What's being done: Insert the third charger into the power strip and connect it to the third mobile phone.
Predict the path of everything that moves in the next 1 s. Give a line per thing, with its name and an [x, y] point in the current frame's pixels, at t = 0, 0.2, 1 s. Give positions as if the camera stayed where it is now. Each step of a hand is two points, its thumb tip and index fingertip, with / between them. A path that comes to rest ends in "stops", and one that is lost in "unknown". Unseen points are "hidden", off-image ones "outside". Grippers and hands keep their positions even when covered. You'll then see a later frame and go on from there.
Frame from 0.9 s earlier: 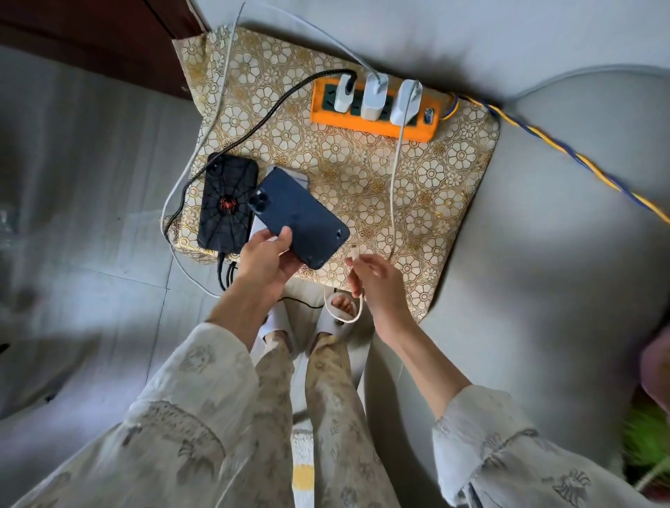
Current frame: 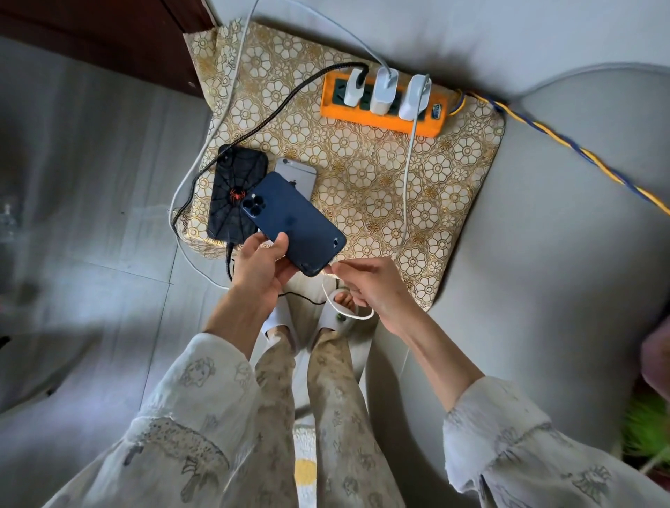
dark blue smartphone: [294, 224] [298, 219] [335, 222]
left hand: [287, 234]/[285, 228] [290, 232]/[285, 225] [286, 232]/[276, 191]
right hand: [332, 265]/[326, 273] [336, 265]/[327, 271] [350, 237]/[345, 229]

